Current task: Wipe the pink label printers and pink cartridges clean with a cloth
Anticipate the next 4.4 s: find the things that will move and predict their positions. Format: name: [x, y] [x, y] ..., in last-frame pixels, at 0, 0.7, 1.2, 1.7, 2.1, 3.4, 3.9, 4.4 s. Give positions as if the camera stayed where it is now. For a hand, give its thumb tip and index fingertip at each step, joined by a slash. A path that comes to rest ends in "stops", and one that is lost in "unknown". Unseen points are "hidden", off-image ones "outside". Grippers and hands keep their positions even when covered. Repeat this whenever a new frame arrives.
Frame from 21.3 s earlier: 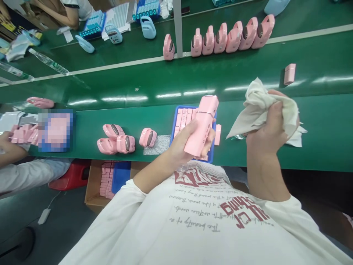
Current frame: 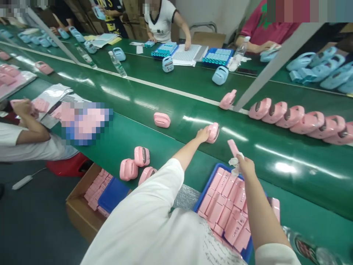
white wiping cloth: [236, 164] [233, 173] [230, 197] [217, 205] [216, 213] hidden hidden hidden
pink label printer with handle: [212, 132] [243, 139] stops
pink label printer with handle: [162, 119] [164, 125] [175, 162] [181, 188] [181, 188] [181, 188] [181, 188] [183, 185]
pink label printer with handle: [128, 169] [128, 169] [128, 169] [128, 169] [132, 168] [158, 216] [166, 204] [162, 206]
pink rectangular cartridge: [234, 149] [254, 153] stops
left hand: [212, 132]/[210, 127] [171, 120]/[168, 120] [179, 160]/[179, 148] [168, 187]/[169, 179] [128, 169]/[126, 167] [164, 207]/[164, 209] [170, 198]/[172, 201] [184, 194]/[178, 174]
right hand: [236, 153]/[236, 159] [230, 167]/[231, 165] [227, 188]/[228, 183] [215, 199]/[216, 198] [211, 205]/[213, 205] unknown

